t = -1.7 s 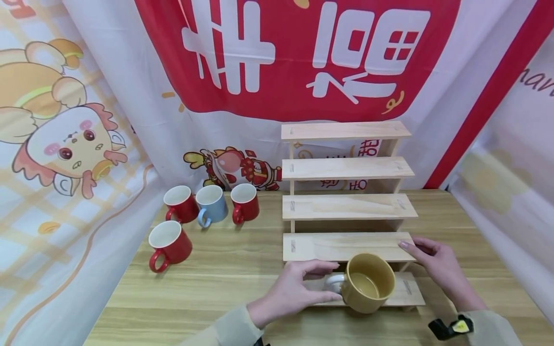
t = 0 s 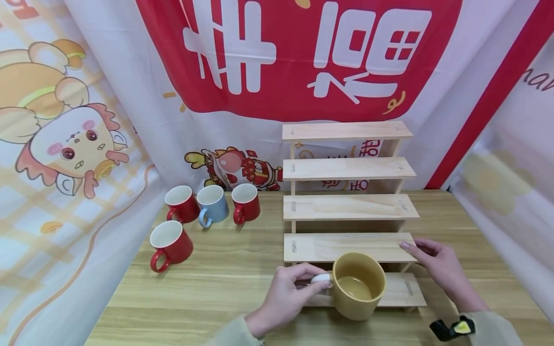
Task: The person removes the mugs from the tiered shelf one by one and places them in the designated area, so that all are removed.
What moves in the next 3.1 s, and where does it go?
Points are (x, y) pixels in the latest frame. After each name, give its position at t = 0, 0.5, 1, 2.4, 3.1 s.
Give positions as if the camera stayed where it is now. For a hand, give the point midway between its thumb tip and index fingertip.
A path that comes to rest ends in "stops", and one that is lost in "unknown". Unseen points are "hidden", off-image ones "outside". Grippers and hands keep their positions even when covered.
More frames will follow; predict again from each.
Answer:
yellow mug with white handle: (357, 285) (296, 264) (230, 239) (198, 246) (200, 246)
left hand: (324, 281) (263, 266) (204, 251) (182, 259) (206, 231)

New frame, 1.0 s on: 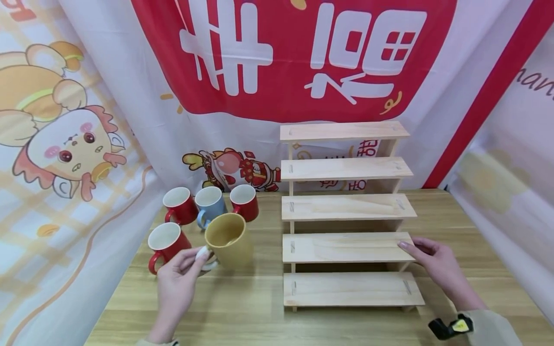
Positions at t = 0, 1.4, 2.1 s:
yellow mug with white handle: (229, 240) (196, 247) (198, 248)
left hand: (202, 252) (180, 260) (204, 232)

